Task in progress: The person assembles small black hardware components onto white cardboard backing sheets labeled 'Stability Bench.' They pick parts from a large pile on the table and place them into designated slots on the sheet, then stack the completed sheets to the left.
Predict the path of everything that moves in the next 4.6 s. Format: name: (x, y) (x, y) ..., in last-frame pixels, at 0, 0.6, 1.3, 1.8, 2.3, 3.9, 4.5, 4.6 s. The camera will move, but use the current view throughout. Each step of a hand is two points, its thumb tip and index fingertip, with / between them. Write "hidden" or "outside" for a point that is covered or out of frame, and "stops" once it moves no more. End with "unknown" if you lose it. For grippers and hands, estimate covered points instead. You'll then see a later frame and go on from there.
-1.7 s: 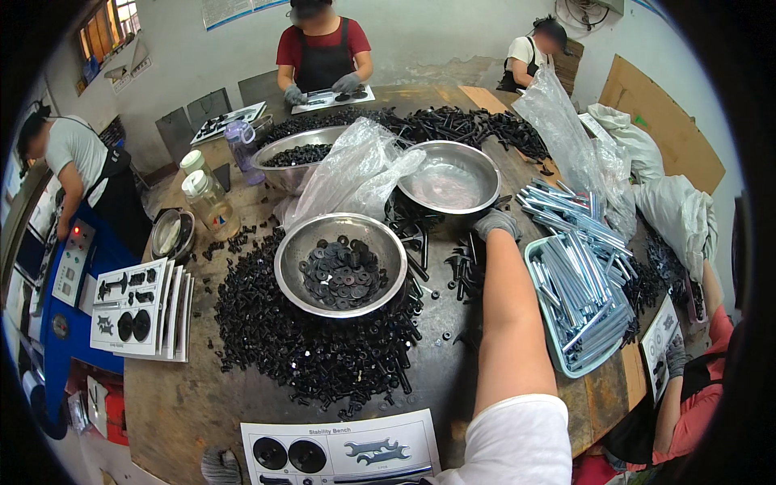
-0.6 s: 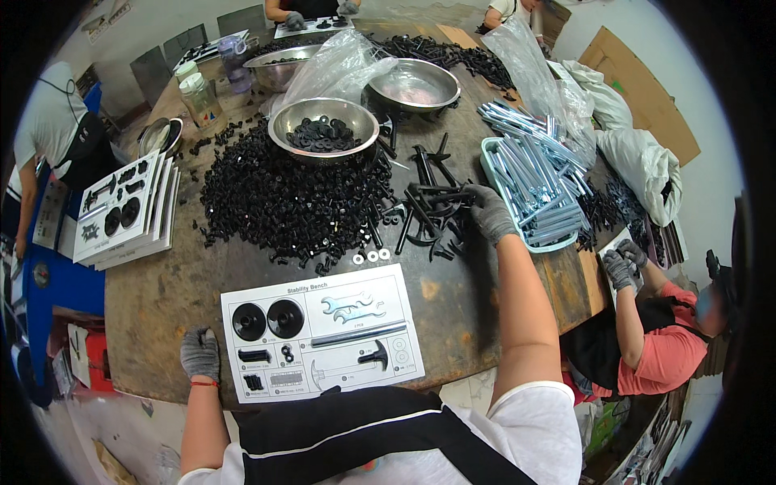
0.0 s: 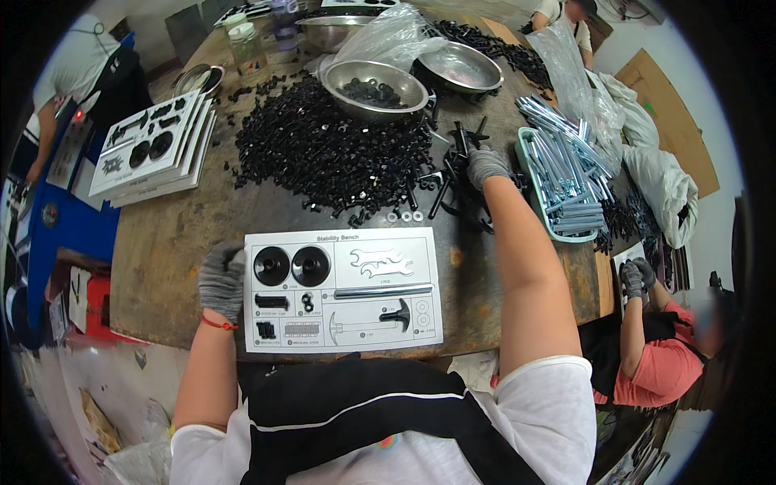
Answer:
long black T-handle pin: hidden (439, 198) (366, 320) (370, 327) (353, 327) stops
pair of black washers: hidden hidden hidden hidden hidden (398, 90) (419, 111) (421, 134)
left hand: (240, 255)/(239, 247) (322, 261)/(320, 243) (361, 331)/(358, 307) (354, 332)/(353, 316) (223, 277)/(215, 270) (223, 274)/(219, 272) stops
right hand: (476, 165)/(473, 156) (455, 197)/(449, 188) (393, 318)/(385, 306) (407, 319)/(405, 307) (397, 97)/(394, 92) (392, 94)/(390, 91) (422, 118)/(422, 117) (439, 195)/(440, 191)

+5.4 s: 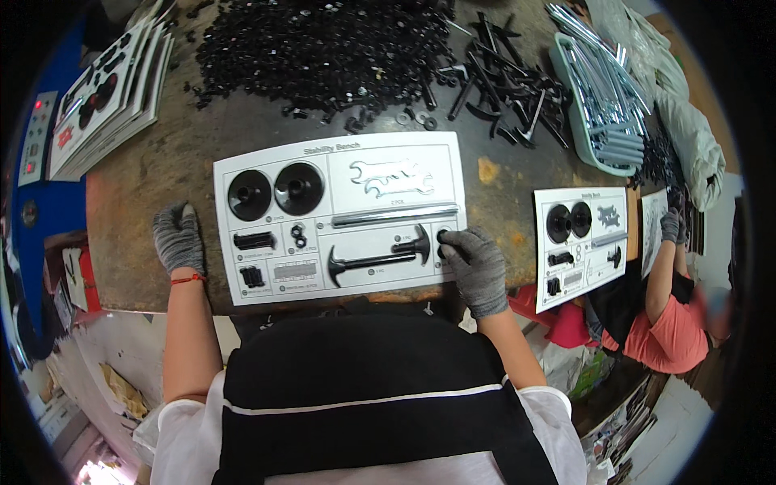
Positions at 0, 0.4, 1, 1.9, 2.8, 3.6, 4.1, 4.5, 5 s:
few short black bolts: hidden hidden (306, 119) (207, 174) (299, 266) (300, 269) (286, 275) stops
few short black bolts: hidden hidden (362, 120) (357, 101) (300, 267) (302, 268) (295, 274) stops
left hand: (189, 207)/(183, 205) (290, 130)/(283, 109) (308, 117)/(301, 113) (205, 175)/(203, 176) (294, 274)/(292, 257) (308, 281)/(295, 258) (295, 289)/(278, 250) (226, 177)/(207, 157) (258, 127)/(255, 109)
right hand: (446, 251)/(446, 238) (398, 161)/(394, 140) (370, 107)/(374, 106) (366, 105)/(362, 93) (318, 271)/(311, 256) (315, 268)/(315, 255) (318, 253)/(312, 226) (317, 215)/(310, 181) (324, 130)/(312, 115)

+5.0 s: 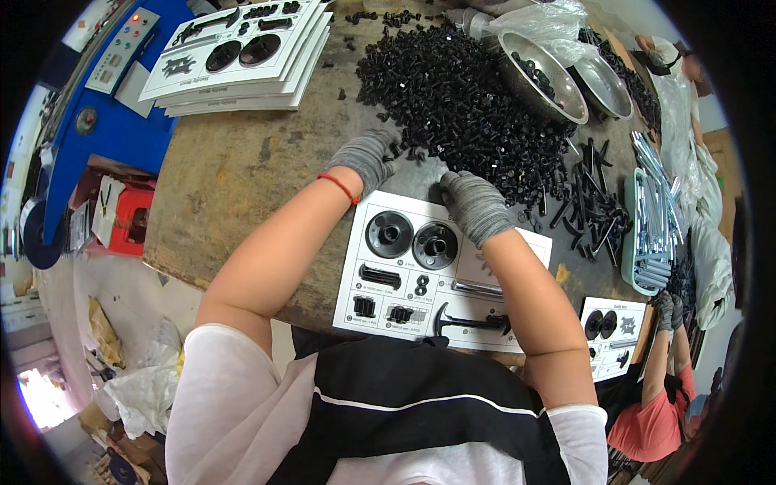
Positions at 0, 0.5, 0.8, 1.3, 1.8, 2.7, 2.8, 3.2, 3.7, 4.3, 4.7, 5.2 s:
white Stability Bench sheet: (441, 273) (441, 273) (441, 273) (441, 273) (441, 273) (441, 273) (441, 273) (441, 273) (437, 271) (348, 246) (240, 210) (222, 189)
few short black bolts: (393, 150) (358, 167) (365, 163) hidden hidden (415, 309) stops
few short black bolts: hidden (431, 157) (446, 173) (519, 254) (525, 273) (426, 313) stops
left hand: (391, 166)/(390, 146) (359, 164)/(350, 155) (367, 166)/(355, 155) (373, 166)/(364, 154) (414, 161)/(402, 151) (406, 329)/(411, 315) (411, 330)/(415, 309) (417, 325)/(416, 297) (356, 333)/(328, 286) (294, 297)/(248, 265) (229, 251)/(190, 242) (204, 226)/(172, 222)
right hand: (454, 197)/(446, 179) (435, 164)/(437, 159) (448, 178)/(450, 173) (520, 254)/(520, 249) (521, 274)/(524, 267) (424, 331)/(425, 319) (426, 326)/(428, 315) (430, 312)/(431, 305) (535, 310)/(552, 293) (476, 321)/(483, 280) (335, 288)/(334, 230) (296, 249)/(294, 215)

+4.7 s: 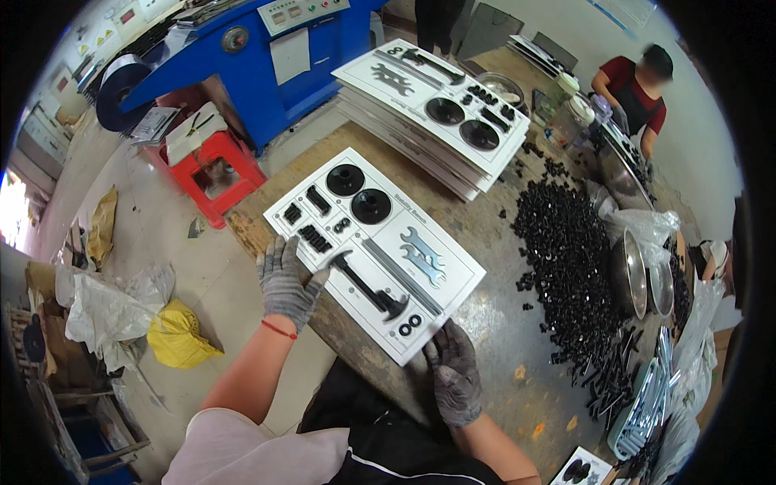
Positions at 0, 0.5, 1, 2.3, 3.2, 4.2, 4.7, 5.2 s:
white Stability Bench sheet: (373, 252) (360, 218) (370, 220) stops
white Stability Bench sheet: (584, 470) (584, 470) (584, 470) (509, 422) (485, 400) stops
pair of black nuts: hidden hidden hidden hidden (589, 356) (481, 404) stops
left hand: (324, 274)/(290, 239) (304, 233)/(274, 205) (497, 443)/(528, 424) (468, 391)/(475, 376) (423, 319)/(425, 308) (430, 328)/(436, 317) (427, 326)/(431, 316) (404, 308)/(409, 300)
right hand: (443, 372)/(454, 322) (416, 321)/(418, 288) (582, 462)/(584, 451) (541, 472)/(527, 478) (584, 351)/(593, 341) (469, 412)/(479, 392) (470, 406)/(487, 392) (597, 399)/(598, 403)

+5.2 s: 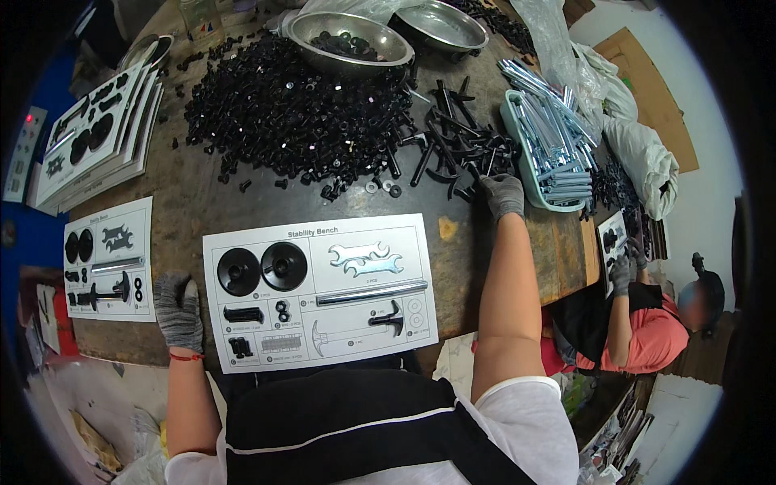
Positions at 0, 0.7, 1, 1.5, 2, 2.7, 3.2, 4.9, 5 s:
long black T-handle pin: (487, 170) (354, 332) (359, 330) (340, 335) stops
pair of black washers: hidden hidden hidden hidden hidden (390, 69) (419, 306) hidden hidden
left hand: (189, 286)/(185, 277) (343, 341)/(336, 327) (347, 341)/(342, 326) (193, 307)/(177, 293) (197, 312)/(187, 300) (189, 304)/(184, 295) (180, 298)/(174, 289) (232, 200)/(225, 198) (235, 198)/(227, 197)
right hand: (481, 177)/(490, 179) (398, 314)/(395, 302) (398, 324)/(395, 309) (406, 82)/(405, 66) (364, 62)/(366, 53) (397, 77)/(393, 65) (425, 309)/(427, 303) (268, 201)/(262, 191) (265, 202)/(260, 194)

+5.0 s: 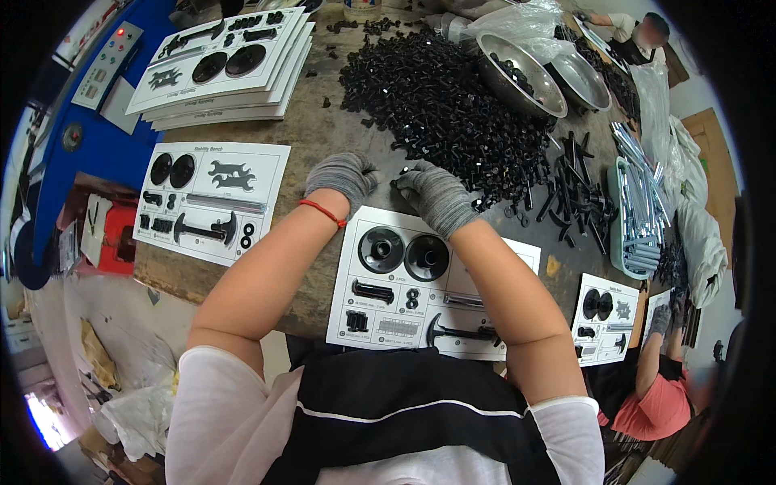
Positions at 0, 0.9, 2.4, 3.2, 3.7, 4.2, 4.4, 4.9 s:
few short black bolts: (371, 173) (395, 328) (389, 326) stops
few short black bolts: (398, 181) (401, 330) stops
few short black bolts: hidden hidden (469, 192) hidden hidden (405, 317) (410, 325) (404, 322)
few short black bolts: hidden hidden (510, 198) (519, 252) (471, 286) (416, 320) (419, 323) (412, 323)
left hand: (381, 177)/(367, 173) (386, 332)/(390, 314) (465, 201)/(462, 193) (492, 194)/(486, 193) (406, 317)/(410, 308) (394, 336)/(402, 325) (406, 337)/(409, 314) (383, 334)/(373, 317)
right hand: (407, 191)/(402, 182) (405, 340)/(402, 324) (514, 206)/(512, 200) (521, 251)/(524, 245) (424, 326)/(428, 317) (414, 339)/(415, 329) (430, 325)/(432, 312) (422, 323)/(421, 315)

